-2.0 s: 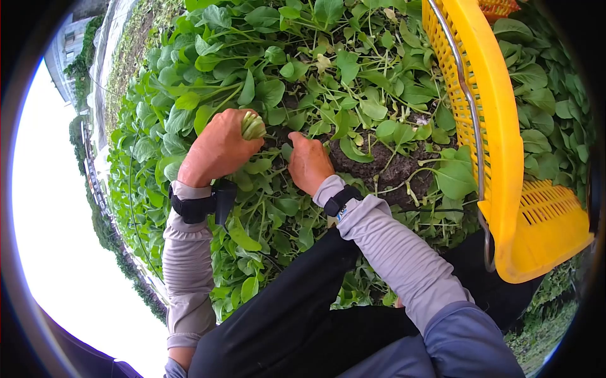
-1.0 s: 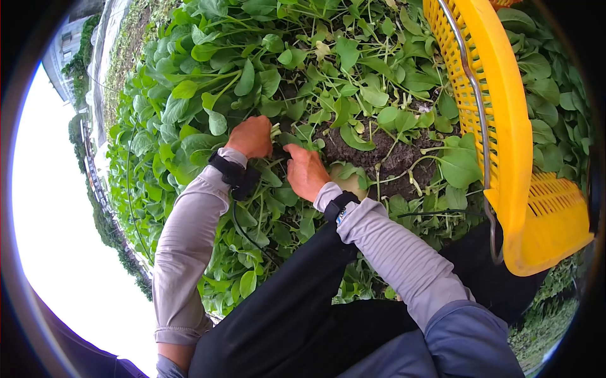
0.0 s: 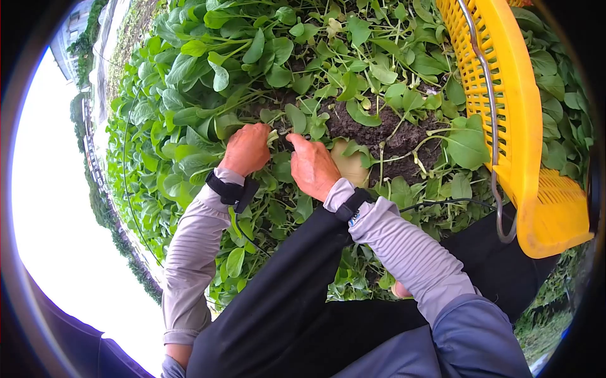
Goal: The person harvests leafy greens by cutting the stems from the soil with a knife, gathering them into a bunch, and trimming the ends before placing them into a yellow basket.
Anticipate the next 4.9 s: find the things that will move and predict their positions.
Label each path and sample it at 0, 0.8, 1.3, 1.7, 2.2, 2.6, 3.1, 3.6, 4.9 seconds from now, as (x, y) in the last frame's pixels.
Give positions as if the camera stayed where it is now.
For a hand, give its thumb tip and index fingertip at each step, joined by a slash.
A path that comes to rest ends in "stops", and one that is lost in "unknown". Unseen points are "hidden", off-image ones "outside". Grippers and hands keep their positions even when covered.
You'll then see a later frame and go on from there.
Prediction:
black-handled knife: (284, 138) (273, 102) (266, 104) (267, 79) (286, 64) (285, 66) (303, 111) (276, 158) (287, 138)
bunch of leafy greens: (270, 138) (251, 92) (241, 90) (226, 122) (245, 119) (252, 127) (214, 163) (259, 168) (212, 141)
left hand: (260, 146)/(262, 137) (249, 101)/(249, 92) (242, 94)/(241, 86) (241, 113)/(242, 96) (258, 124)/(269, 96) (272, 128)/(282, 99) (234, 172)/(244, 153) (243, 176)/(246, 169) (224, 145)/(224, 134)
right hand: (297, 154)/(290, 138) (283, 115)/(281, 99) (270, 118)/(271, 106) (265, 112)/(269, 104) (272, 111)/(274, 99) (287, 107)/(288, 109) (321, 134)/(315, 118) (290, 173)/(283, 160) (297, 146)/(291, 128)

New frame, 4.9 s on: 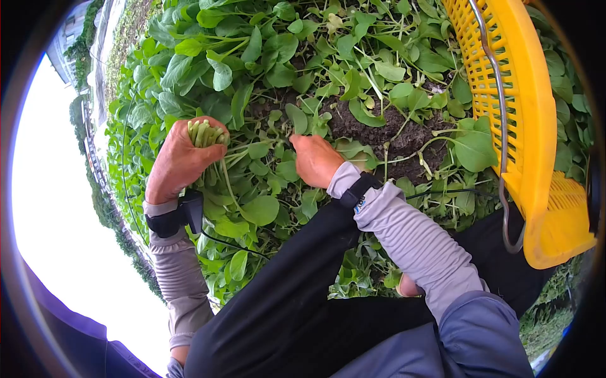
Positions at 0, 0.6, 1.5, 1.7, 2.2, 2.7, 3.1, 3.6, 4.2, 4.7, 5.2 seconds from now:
black-handled knife: (288, 140) (264, 122) (270, 141) (256, 146) (267, 142) (264, 125) (258, 108) (235, 88) (228, 181) (288, 147) (239, 112)
bunch of leafy greens: (210, 146) (259, 110) (228, 155) (227, 158) (251, 145) (236, 151) (230, 154) (258, 179) (200, 151) (190, 158) (210, 114)
left hand: (223, 150)/(223, 139) (249, 123)/(246, 116) (236, 168)/(237, 155) (238, 170)/(238, 157) (243, 154)/(242, 147) (239, 166)/(238, 156) (241, 163)/(249, 138) (270, 192)/(274, 158) (213, 140)/(221, 118) (200, 164)/(197, 151) (214, 127)/(212, 116)
right hand: (299, 148)/(292, 129) (272, 133)/(269, 125) (288, 159)/(282, 143) (265, 160)/(256, 150) (283, 165)/(281, 152) (263, 153)/(266, 139) (255, 151)/(254, 146) (237, 102)/(240, 93) (221, 192)/(222, 131) (296, 161)/(295, 139) (256, 129)/(247, 115)

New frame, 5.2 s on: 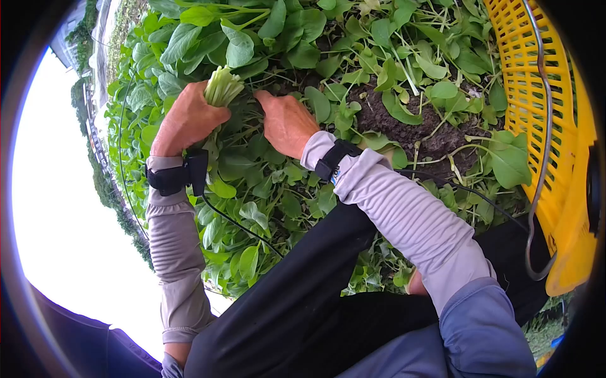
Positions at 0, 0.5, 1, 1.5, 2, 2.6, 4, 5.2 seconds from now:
black-handled knife: (254, 94) (269, 116) (250, 107) (236, 101) (277, 81) (306, 95) (268, 127) (283, 97)
bunch of leafy greens: (220, 96) (216, 103) (209, 106) (202, 122) (188, 144) (225, 151) (249, 113) (231, 162)
left hand: (225, 112)/(222, 99) (215, 108)/(208, 95) (210, 117)/(204, 111) (208, 128)/(203, 114) (195, 146)/(190, 115) (240, 154)/(241, 140) (244, 126)/(239, 119) (244, 160)/(244, 143)
right hand: (272, 115)/(263, 98) (279, 124)/(273, 106) (259, 116)/(255, 111) (250, 120)/(244, 103) (257, 106)/(254, 104) (298, 145)/(302, 132) (273, 136)/(272, 129) (269, 146)/(272, 142)

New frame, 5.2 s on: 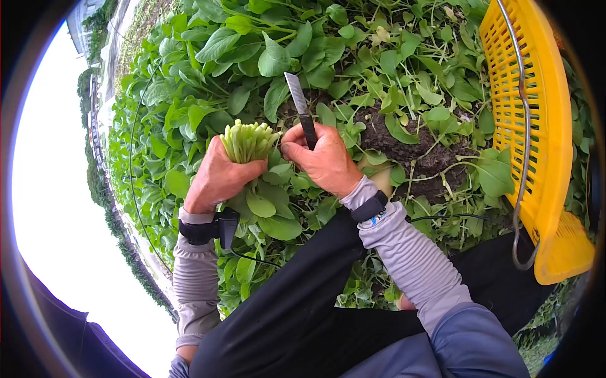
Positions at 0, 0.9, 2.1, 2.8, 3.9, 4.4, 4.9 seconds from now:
black-handled knife: (302, 110) hidden (260, 113) (267, 122) (263, 128) (287, 80) (280, 94)
bunch of leafy greens: (249, 161) (247, 144) (224, 152) (227, 134) (214, 120) (201, 164) (229, 152)
left hand: (262, 160)/(262, 146) (249, 158)/(244, 149) (233, 163)/(236, 143) (234, 138)/(230, 125) (209, 128)/(206, 116) (214, 175)/(215, 133) (244, 156)/(246, 125)
right hand: (285, 151)/(287, 148) (274, 151)/(273, 149) (249, 146)/(248, 141) (272, 137)/(270, 128) (262, 135)/(268, 124) (244, 127)/(248, 113) (258, 136)/(262, 127)

